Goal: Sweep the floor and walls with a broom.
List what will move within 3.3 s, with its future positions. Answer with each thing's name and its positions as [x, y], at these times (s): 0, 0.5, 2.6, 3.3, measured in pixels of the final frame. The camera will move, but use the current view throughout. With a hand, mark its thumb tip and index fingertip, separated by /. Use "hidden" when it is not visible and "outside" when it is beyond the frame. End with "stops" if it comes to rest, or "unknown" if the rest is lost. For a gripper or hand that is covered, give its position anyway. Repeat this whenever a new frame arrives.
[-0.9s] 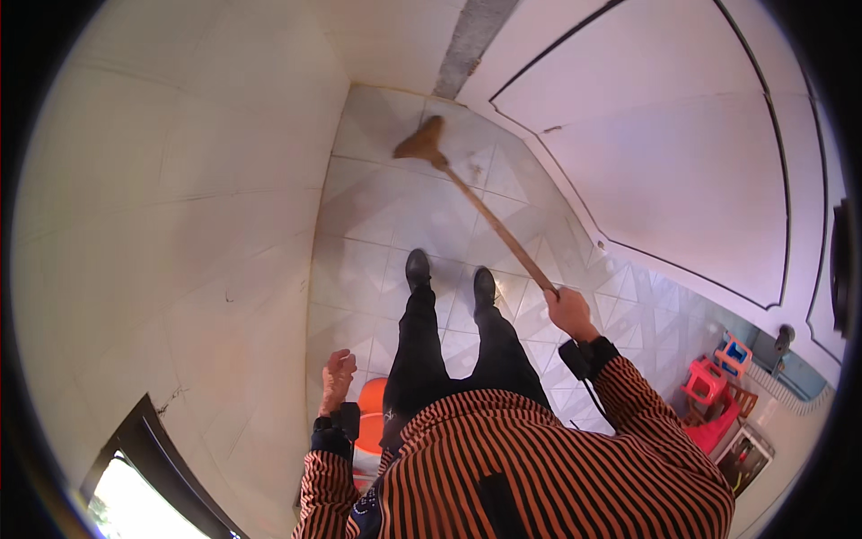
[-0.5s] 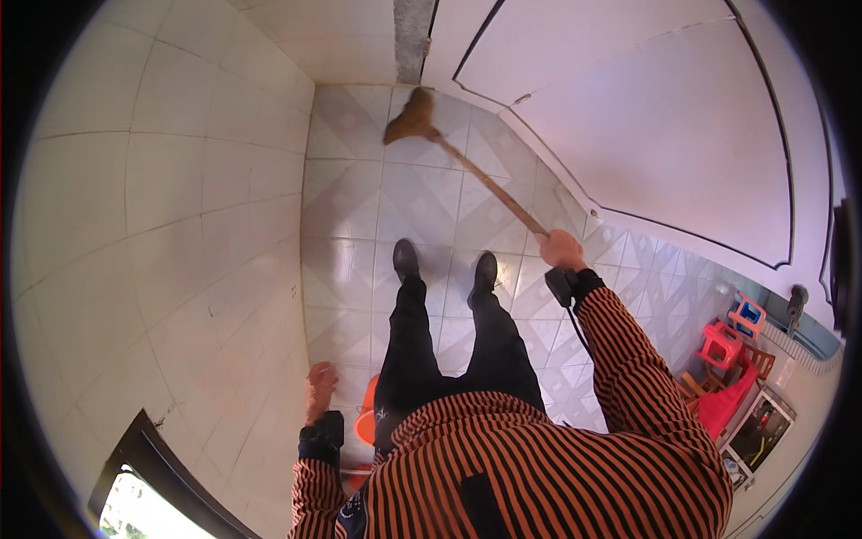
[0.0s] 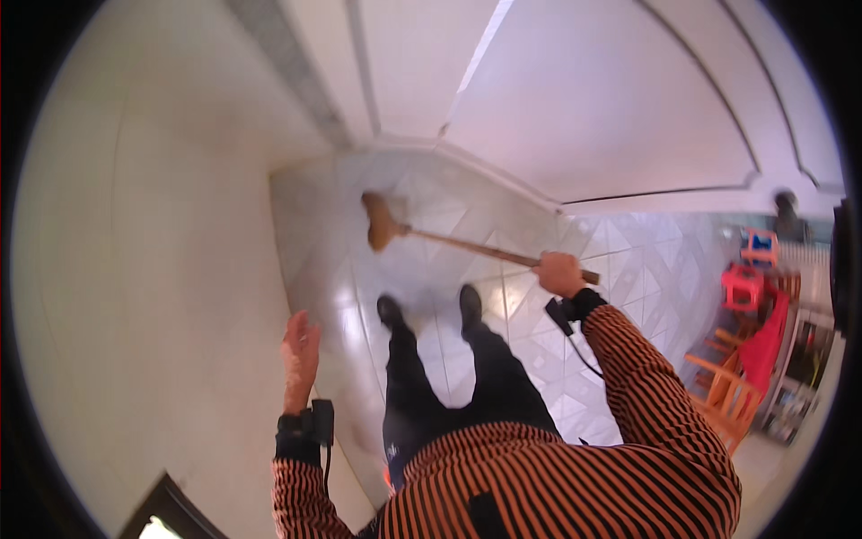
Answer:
straw broom with wooden handle: [465, 245] [659, 320] [684, 434] [638, 406]
white paneled door with dark knob: [620, 94] [620, 94] [688, 307] [376, 383]
right hand: [538, 271]/[547, 269] [690, 372]/[690, 374] [675, 462]/[673, 461] [661, 436]/[659, 440]

